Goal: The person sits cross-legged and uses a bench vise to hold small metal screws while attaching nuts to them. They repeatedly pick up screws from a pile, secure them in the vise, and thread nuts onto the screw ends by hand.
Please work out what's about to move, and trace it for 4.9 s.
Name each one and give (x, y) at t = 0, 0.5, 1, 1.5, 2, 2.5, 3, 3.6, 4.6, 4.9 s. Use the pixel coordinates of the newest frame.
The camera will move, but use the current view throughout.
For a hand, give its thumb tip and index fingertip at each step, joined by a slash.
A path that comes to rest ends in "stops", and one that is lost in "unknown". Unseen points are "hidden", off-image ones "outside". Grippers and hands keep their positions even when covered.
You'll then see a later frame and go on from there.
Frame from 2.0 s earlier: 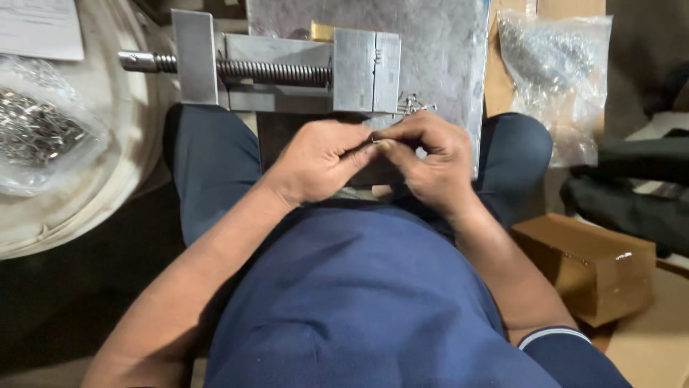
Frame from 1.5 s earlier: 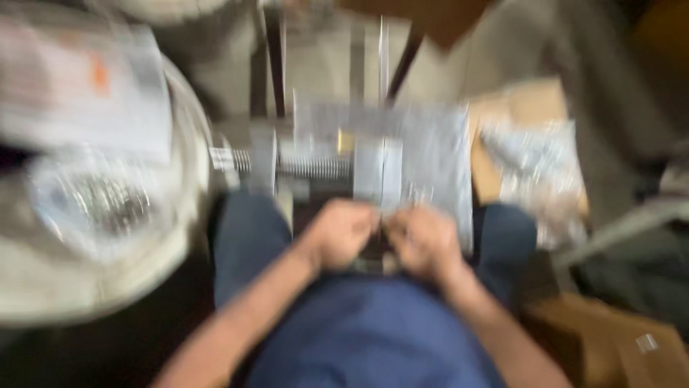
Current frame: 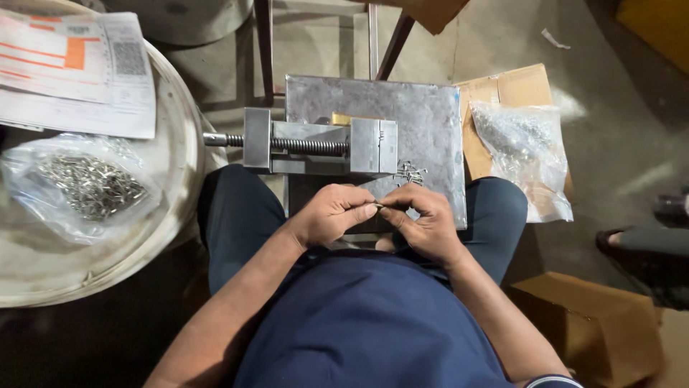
small metal screw: (378, 205) (389, 139) (385, 138) (383, 138) (382, 138) (382, 143) hidden hidden hidden hidden
left hand: (372, 210)/(372, 213) (374, 203)/(377, 192) (374, 203)/(377, 192) (374, 203)/(377, 188) (374, 203)/(378, 189) (373, 207)/(375, 195) (342, 210)/(342, 201) (357, 211)/(359, 204) (372, 200)/(375, 195) (373, 200)/(376, 194)
right hand: (385, 213)/(386, 204) (400, 143)/(401, 137) (393, 139)/(394, 135) (392, 139)/(393, 134) (389, 139)/(387, 131) (421, 211)/(423, 201) (392, 224)/(396, 216) (374, 214)/(377, 202) (388, 138)/(391, 134) (387, 131)/(392, 129)

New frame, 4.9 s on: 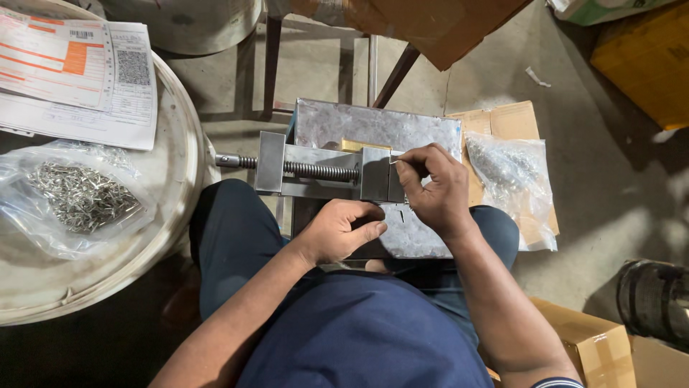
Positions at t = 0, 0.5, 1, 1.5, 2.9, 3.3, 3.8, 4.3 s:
small metal screw: hidden hidden hidden hidden hidden (417, 216) (391, 228) (398, 164)
right hand: (400, 163)/(405, 161) (401, 161)/(404, 159) (405, 172)/(405, 161) (411, 213)/(417, 213) (410, 218)/(420, 219) (424, 219)/(427, 217) (395, 232)/(397, 221) (409, 167)/(412, 161)

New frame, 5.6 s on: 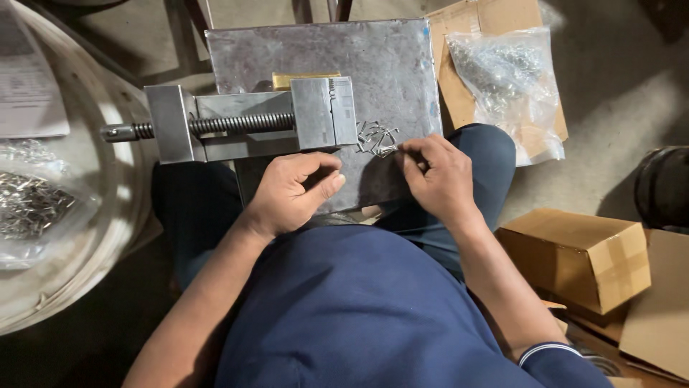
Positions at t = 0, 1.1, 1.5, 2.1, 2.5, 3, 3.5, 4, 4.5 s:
small metal screw: hidden hidden (368, 146) (352, 159) (352, 164) (341, 98) (337, 98) hidden hidden
right hand: (404, 155)/(407, 148) (396, 154)/(393, 143) (372, 151)/(374, 145) (362, 157)/(364, 153) (365, 160)/(367, 154) (353, 99)/(356, 94) (348, 101)/(349, 93) (406, 124)/(407, 117) (410, 157)/(407, 145)

